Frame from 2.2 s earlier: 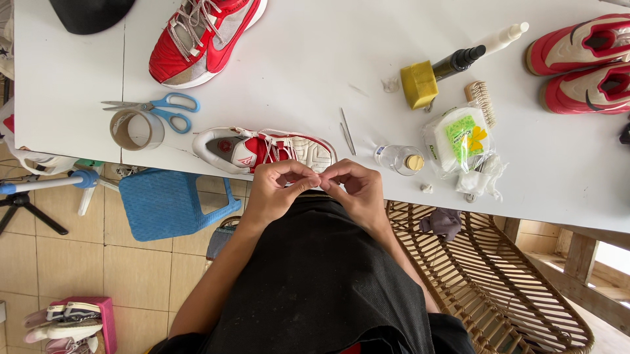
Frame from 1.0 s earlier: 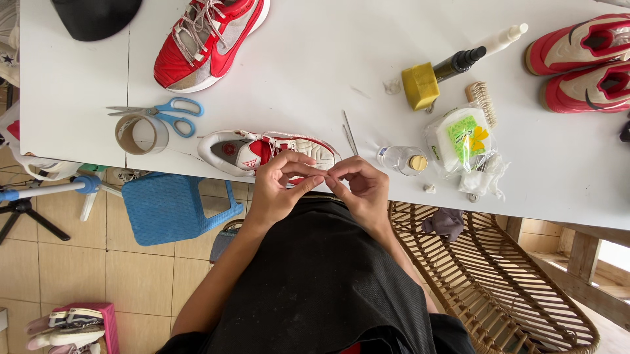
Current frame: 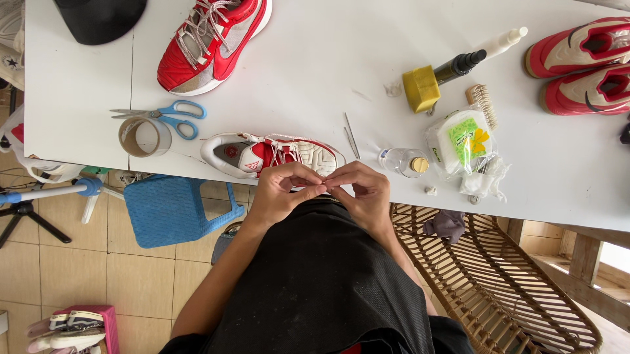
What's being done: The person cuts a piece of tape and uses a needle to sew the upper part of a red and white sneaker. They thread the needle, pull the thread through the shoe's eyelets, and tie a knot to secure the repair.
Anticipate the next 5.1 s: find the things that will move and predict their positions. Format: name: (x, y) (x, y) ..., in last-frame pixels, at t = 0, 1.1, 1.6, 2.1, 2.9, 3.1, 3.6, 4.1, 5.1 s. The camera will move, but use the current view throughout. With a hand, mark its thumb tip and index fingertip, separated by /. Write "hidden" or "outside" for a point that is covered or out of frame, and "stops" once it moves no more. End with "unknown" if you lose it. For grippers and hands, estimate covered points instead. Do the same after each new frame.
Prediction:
white shoelace: (288, 155) (289, 156) (290, 155) (289, 155) (285, 163) (282, 163) (279, 163) (276, 161) (269, 162)
left hand: (326, 191)/(321, 181) (327, 196)/(320, 172) (326, 186)/(317, 170) (324, 187)/(321, 175) (314, 201)/(314, 192) (310, 204)/(310, 198) (298, 205)/(298, 205) (289, 192)/(291, 197) (262, 183)/(258, 167)
right hand: (323, 187)/(327, 184) (327, 189)/(332, 177) (327, 188)/(333, 175) (326, 184)/(327, 180) (316, 201)/(317, 196) (310, 209)/(310, 197) (298, 207)/(294, 202) (291, 195)/(286, 194) (272, 185)/(272, 186)

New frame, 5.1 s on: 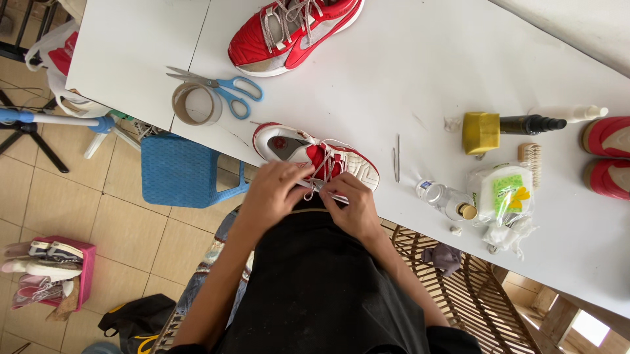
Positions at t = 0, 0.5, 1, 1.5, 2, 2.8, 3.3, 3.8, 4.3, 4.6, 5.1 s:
white and red sneaker: (315, 158) (316, 160) (316, 159) (313, 160) (317, 159) (317, 158) (318, 158) (322, 160) (328, 161) stops
white shoelace: (324, 168) (321, 169) (320, 169) (316, 169) (319, 167) (319, 170) (319, 171) (323, 173) (335, 172) stops
left hand: (313, 186)/(313, 170) (305, 174)/(299, 177) (306, 174)/(302, 176) (292, 173)/(291, 177) (299, 170)/(296, 172) (302, 172)/(305, 172) (299, 172)/(304, 173) (220, 162)/(222, 158) (309, 223)/(314, 201) (314, 184)/(314, 182) (322, 180)/(316, 180)
right hand: (320, 191)/(321, 192) (311, 181)/(315, 183) (310, 177)/(309, 175) (302, 183)/(300, 179) (305, 176)/(312, 178) (303, 187)/(310, 166) (309, 176)/(312, 177) (325, 184)/(328, 179) (339, 188)/(339, 182) (351, 187)/(347, 183) (368, 193)/(361, 190)

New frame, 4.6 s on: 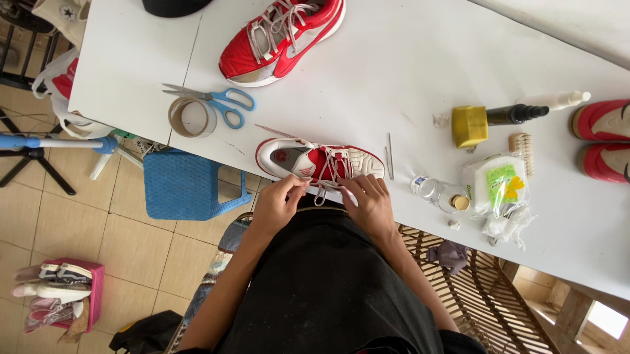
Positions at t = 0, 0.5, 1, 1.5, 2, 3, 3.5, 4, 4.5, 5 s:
white shoelace: (328, 173) (331, 175) (331, 171) (330, 168) (327, 172) (322, 179) (321, 181) (320, 181) (324, 177) (316, 180)
left hand: (307, 187)/(307, 185) (314, 182)/(308, 182) (308, 181)/(302, 182) (310, 179)/(302, 184) (305, 179)/(295, 181) (206, 170)/(210, 172) (318, 211)/(297, 179) (297, 182)/(291, 189) (292, 176)/(297, 168) (302, 174)/(300, 171)
right hand: (343, 187)/(339, 184) (361, 192)/(354, 190) (375, 189)/(372, 188) (386, 181)/(383, 170) (387, 176)/(376, 167) (327, 195)/(355, 149) (335, 181)/(335, 160) (325, 189)/(322, 173) (338, 169)/(339, 158) (313, 184)/(321, 179)

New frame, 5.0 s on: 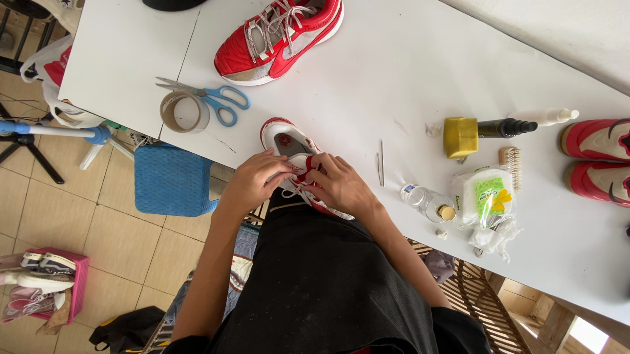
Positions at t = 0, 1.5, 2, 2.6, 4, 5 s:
white and red sneaker: (307, 168) (301, 171) (308, 174) (299, 168) (317, 181) (322, 180)
white shoelace: (305, 182) (302, 184) (313, 182) (306, 181) (329, 188) (322, 183)
left hand: (292, 175)/(290, 172) (277, 160)/(273, 171) (293, 179)/(291, 175) (297, 197)/(295, 198) (301, 234)/(299, 233) (308, 160)/(304, 162)
right hand: (302, 186)/(311, 182) (321, 185)/(307, 171) (356, 165)/(356, 150) (304, 198)/(307, 186) (392, 159)/(396, 152) (320, 174)/(318, 172)

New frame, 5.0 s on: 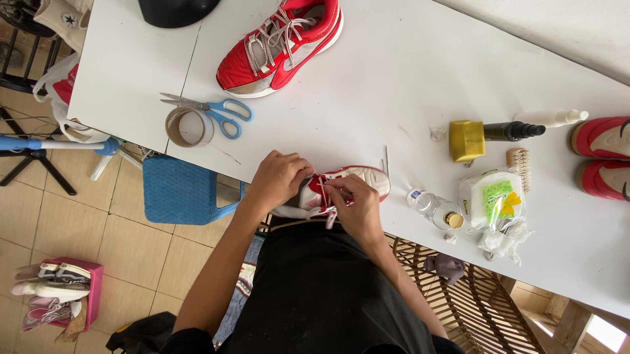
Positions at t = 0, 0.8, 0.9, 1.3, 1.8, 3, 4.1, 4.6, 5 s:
white and red sneaker: (327, 192) (336, 192) (336, 192) (337, 194) (327, 191) (312, 198) (312, 195) (315, 190) (307, 180)
white shoelace: (327, 195) (320, 187) (320, 187) (314, 192) (332, 193) (320, 200) (319, 198) (319, 193) (319, 191)
left hand: (312, 171)/(309, 173) (306, 174)/(310, 182) (306, 175)/(310, 182) (317, 202)/(312, 186) (325, 168)/(317, 158) (318, 176)/(323, 177) (324, 181)/(323, 179) (332, 153)/(326, 149) (357, 152)/(346, 137)
right hand: (324, 186)/(323, 184) (316, 187)/(323, 191) (317, 185)/(322, 191) (315, 193)/(321, 192) (334, 168)/(333, 165) (358, 184)/(363, 171) (329, 174)/(328, 171) (331, 188)/(335, 183) (323, 173)/(337, 159)

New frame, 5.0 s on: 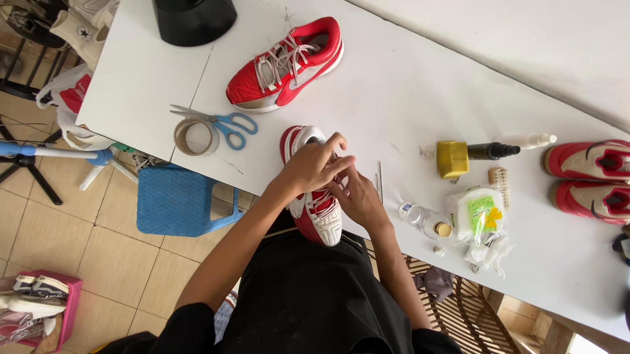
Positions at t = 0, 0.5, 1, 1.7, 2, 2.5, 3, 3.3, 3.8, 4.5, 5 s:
white and red sneaker: (312, 187) (302, 170) (293, 163) (301, 161) (305, 164) (311, 164) (307, 164) stops
white shoelace: (320, 200) (308, 183) (302, 178) (304, 181) (311, 179) (309, 177) (306, 177) (307, 177) (300, 165) (290, 162) (294, 158)
left hand: (357, 163)/(347, 151) (301, 167)/(302, 149) (296, 158)/(295, 132) (293, 185)/(296, 178) (306, 181)/(306, 179) (300, 177)/(293, 175) (293, 174)/(288, 164) (288, 166)/(286, 165) (226, 185)/(230, 198) (344, 85)/(332, 58) (356, 88)/(340, 71)
right hand: (325, 183)/(337, 171) (309, 166)/(311, 159) (313, 161)/(314, 149) (307, 177)/(309, 176) (342, 169)/(337, 165) (328, 176)/(327, 171) (321, 171)/(331, 164) (335, 167)/(334, 167) (336, 202)/(330, 195) (405, 110)/(405, 116) (420, 105)/(422, 106)

